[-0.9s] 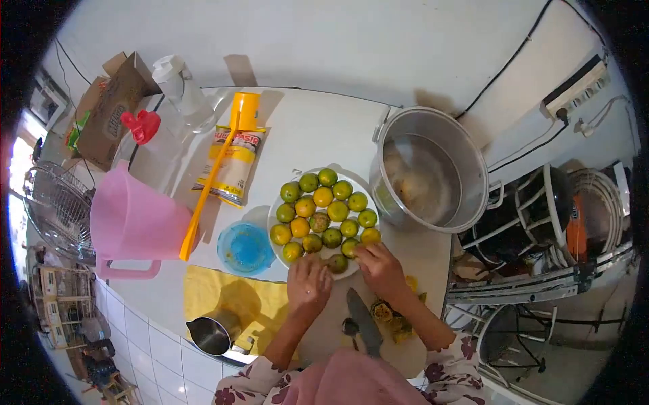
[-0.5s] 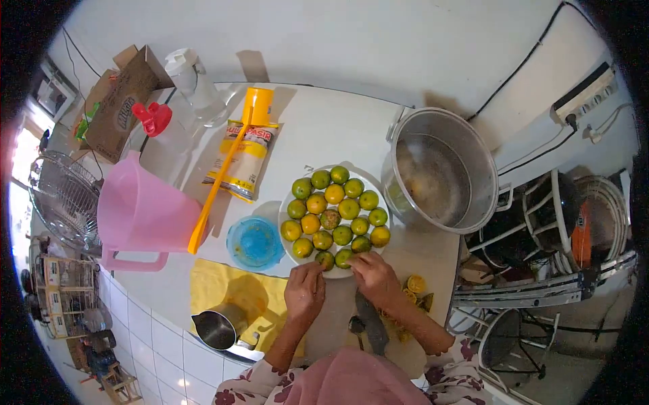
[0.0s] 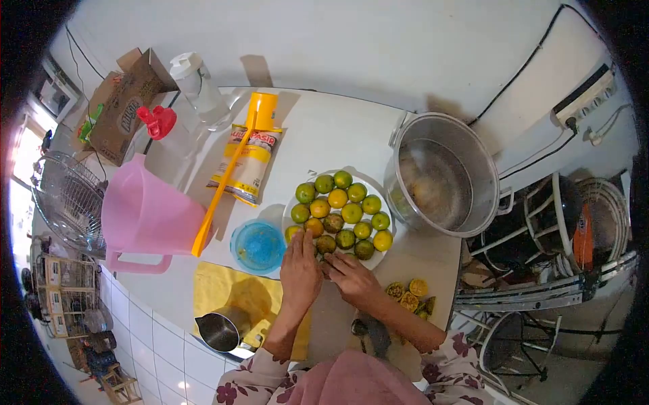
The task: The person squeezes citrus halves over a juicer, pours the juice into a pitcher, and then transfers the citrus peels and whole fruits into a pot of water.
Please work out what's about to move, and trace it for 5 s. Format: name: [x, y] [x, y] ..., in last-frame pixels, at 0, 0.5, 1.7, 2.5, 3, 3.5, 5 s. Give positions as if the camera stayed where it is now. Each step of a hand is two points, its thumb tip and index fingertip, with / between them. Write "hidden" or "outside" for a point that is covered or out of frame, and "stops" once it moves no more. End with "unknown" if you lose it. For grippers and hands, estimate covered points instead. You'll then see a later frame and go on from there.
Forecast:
kitchen knife: [377, 335] [377, 335] [377, 336] [359, 345] [477, 240] [442, 201] [442, 195]
metal spoon: [361, 334] [361, 334] [361, 343] [325, 338] [363, 322] [438, 186] [427, 188]
left hand: [312, 259]/[306, 231] [317, 284]/[324, 263] [360, 344]/[348, 327] [326, 338]/[316, 327] [363, 308]/[369, 295] [442, 172]/[443, 164] [371, 323]/[371, 315]
right hand: [341, 281]/[326, 263] [395, 270]/[393, 256] [386, 369]/[396, 363] [363, 385]/[374, 375] [482, 242]/[488, 231] [449, 204]/[451, 198] [437, 325]/[441, 317]

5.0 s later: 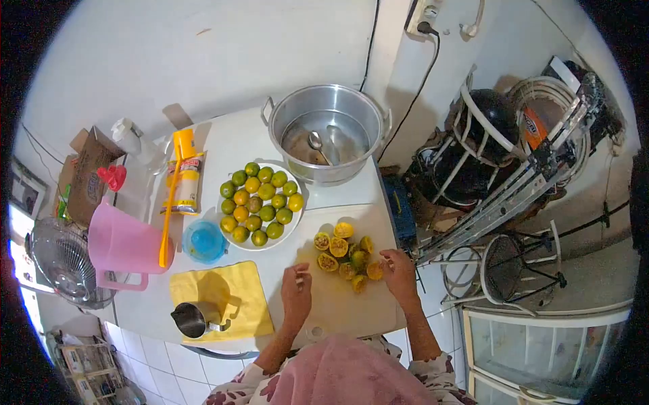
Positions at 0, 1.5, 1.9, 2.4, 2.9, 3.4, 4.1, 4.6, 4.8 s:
small steel jug: [196, 318] [196, 318] [194, 317] [222, 310] [286, 225] [341, 120] [348, 129] [342, 136] [349, 136]
blue plastic citrus juicer: [205, 241] [205, 241] [205, 241] [205, 241] [205, 241] [205, 241] [203, 241] [189, 232] [188, 202]
left hand: [306, 274]/[303, 267] [270, 333]/[264, 326] [187, 338]/[182, 333] [186, 322]/[171, 309] [191, 266]/[184, 255] [193, 258]/[192, 253] [196, 255]/[195, 254] [185, 248]/[183, 241] [179, 220]/[179, 209]
right hand: [382, 262]/[383, 253] [348, 304]/[346, 296] [215, 332]/[217, 320] [244, 333]/[246, 342] [340, 259]/[339, 286] [352, 116]/[353, 129] [352, 133]/[351, 138] [347, 138]/[355, 135] [333, 127]/[351, 132]

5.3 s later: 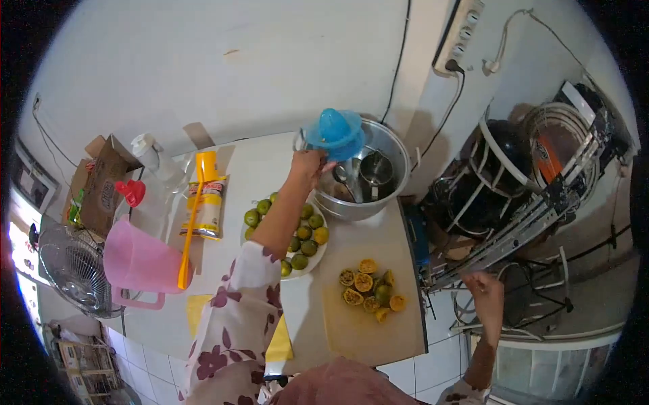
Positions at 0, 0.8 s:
blue plastic citrus juicer: [336, 135] [334, 156]
left hand: [324, 152]/[324, 147] [338, 153]/[334, 155]
right hand: [465, 279]/[466, 278] [423, 321]/[423, 320]

